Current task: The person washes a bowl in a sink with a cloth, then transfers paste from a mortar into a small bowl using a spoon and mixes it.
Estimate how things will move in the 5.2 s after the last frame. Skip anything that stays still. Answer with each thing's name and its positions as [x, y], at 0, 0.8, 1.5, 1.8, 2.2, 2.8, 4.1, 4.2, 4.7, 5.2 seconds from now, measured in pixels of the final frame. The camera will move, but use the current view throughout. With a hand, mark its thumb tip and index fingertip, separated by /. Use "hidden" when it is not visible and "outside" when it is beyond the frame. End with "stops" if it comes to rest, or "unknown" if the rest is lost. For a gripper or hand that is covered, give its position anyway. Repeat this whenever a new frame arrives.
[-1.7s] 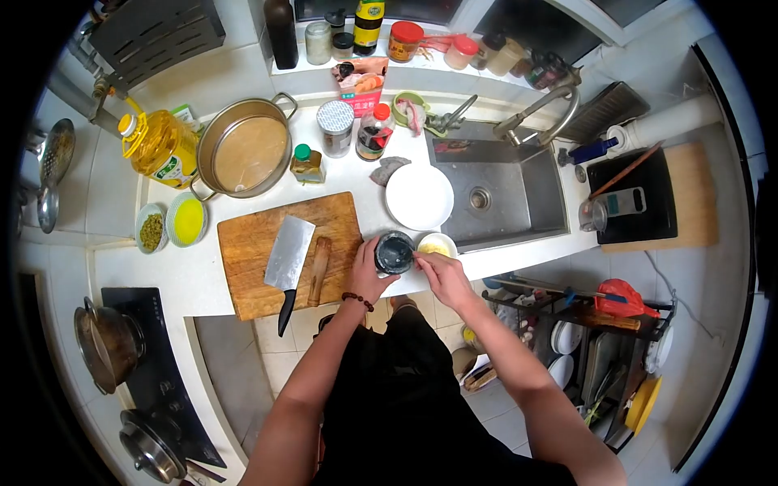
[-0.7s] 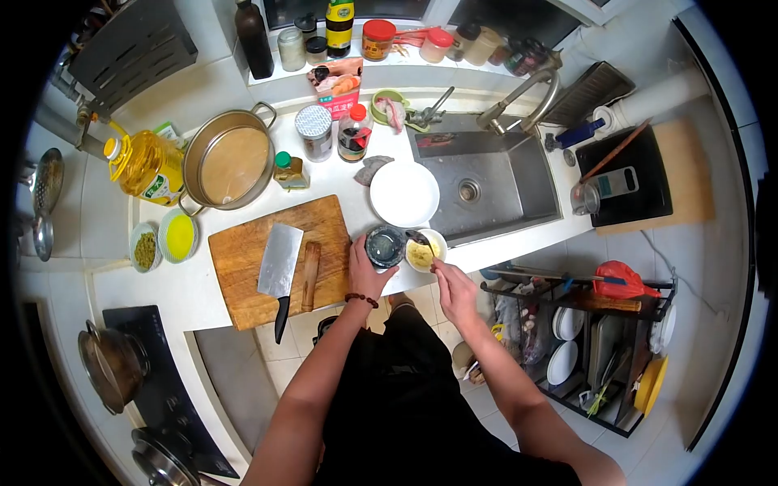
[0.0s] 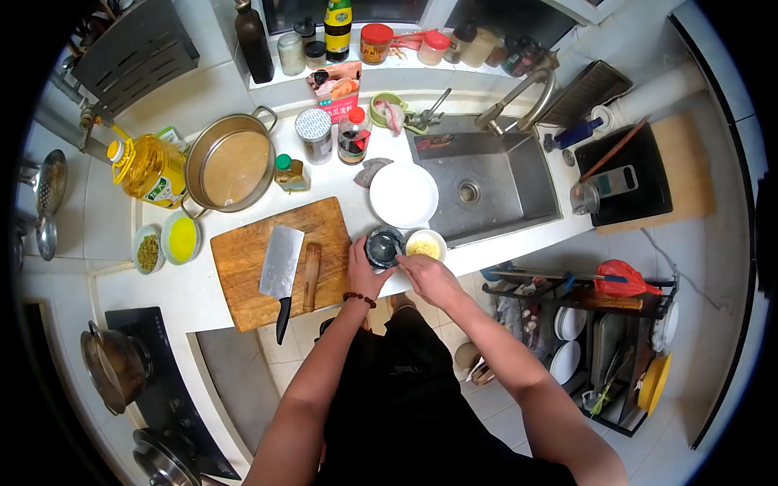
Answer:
dark stone mortar: [384, 248] [383, 247] [382, 248] [382, 249] [384, 248] [377, 246] [377, 247] [379, 247] [385, 253] [414, 250]
metal spoon: [394, 253] [393, 252] [390, 253] [388, 253] [389, 255] [397, 247] [387, 253] [388, 250] [406, 242] [445, 251]
left hand: [395, 266]/[366, 235] [389, 274]/[360, 241] [388, 276]/[359, 243] [386, 269]/[361, 234] [392, 269]/[362, 239] [391, 266]/[353, 236] [390, 270]/[359, 226] [391, 269]/[365, 227] [396, 272]/[368, 232] [429, 271]/[397, 227]
right hand: [406, 269]/[401, 257] [412, 271]/[401, 256] [406, 270]/[400, 260] [406, 271]/[397, 257] [404, 274]/[398, 261] [414, 282]/[407, 266] [403, 272]/[397, 256] [401, 273]/[395, 259] [428, 263]/[423, 250] [470, 261]/[464, 251]

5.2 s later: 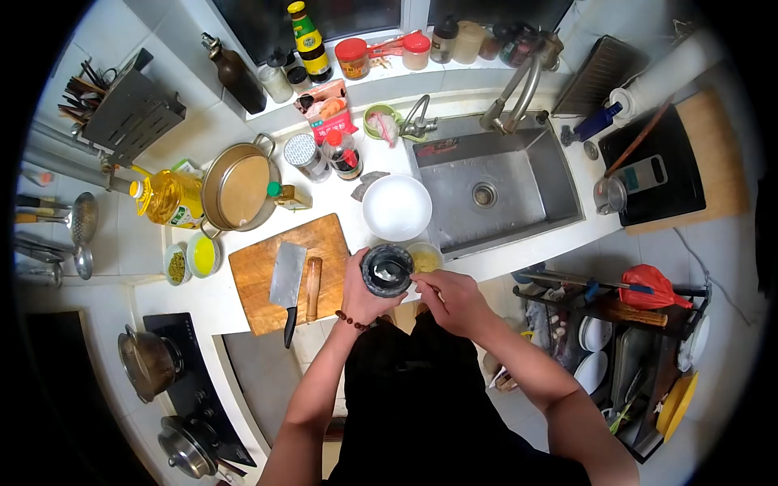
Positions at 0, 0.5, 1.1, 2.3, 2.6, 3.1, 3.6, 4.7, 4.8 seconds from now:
dark stone mortar: [387, 270] [399, 281] [407, 281] [410, 283] [409, 284] [411, 283] [405, 288] [364, 282] [365, 282]
metal spoon: [395, 277] [417, 283] [425, 280] [432, 280] [434, 280] [441, 272] [433, 281] [368, 276] [368, 276]
left hand: [404, 291]/[368, 248] [415, 304]/[383, 258] [416, 301]/[394, 259] [430, 293]/[395, 262] [431, 289]/[390, 265] [431, 289]/[391, 265] [428, 304]/[387, 272] [386, 294]/[348, 267] [385, 292]/[347, 266]
right hand: [424, 287]/[417, 277] [443, 292]/[437, 281] [443, 289]/[434, 285] [449, 283]/[437, 281] [452, 279]/[440, 277] [454, 271]/[442, 271] [451, 278]/[442, 274] [378, 281]/[374, 270] [377, 280]/[374, 272]

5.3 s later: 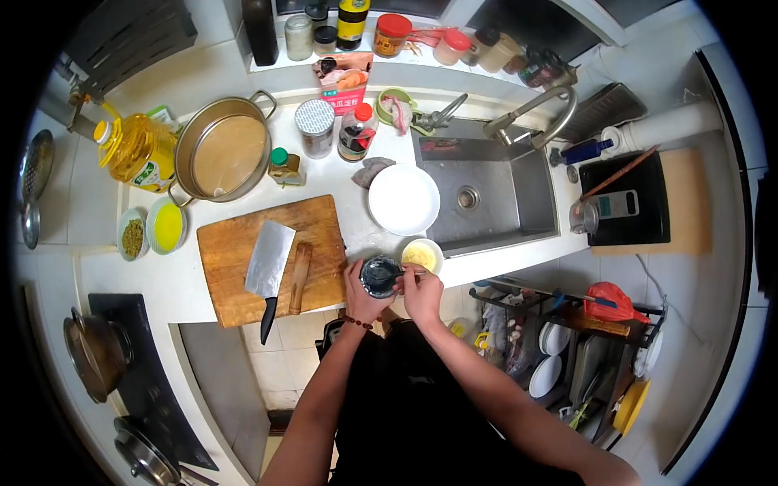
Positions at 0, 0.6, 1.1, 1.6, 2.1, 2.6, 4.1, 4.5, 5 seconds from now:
metal spoon: [393, 275] [391, 277] [393, 281] [393, 284] [398, 284] [397, 283] [441, 269] [434, 274] [433, 273]
left hand: [397, 291]/[359, 260] [392, 290]/[357, 260] [390, 294]/[359, 263] [390, 306]/[359, 264] [381, 297]/[359, 259] [389, 289]/[377, 258] [392, 304]/[358, 265] [389, 301]/[360, 262] [385, 297]/[360, 259]
right hand: [408, 268]/[401, 268] [407, 274]/[401, 273] [410, 286]/[402, 281] [415, 297]/[405, 288] [422, 299]/[412, 291] [418, 294]/[408, 286] [452, 287]/[446, 275] [448, 291]/[439, 280] [452, 294]/[441, 283]

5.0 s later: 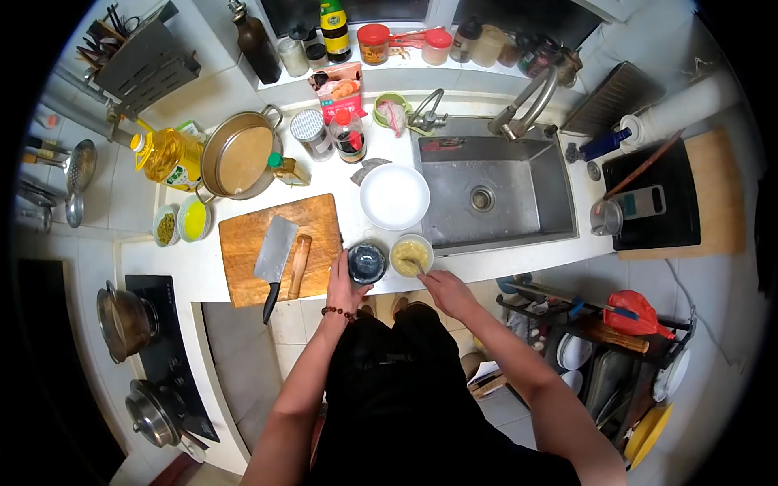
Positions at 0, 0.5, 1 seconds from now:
left hand: [370, 288]/[346, 250] [395, 278]/[387, 275] [405, 272]/[398, 262]
right hand: [433, 289]/[421, 276] [436, 280]/[422, 269] [443, 268]/[432, 260]

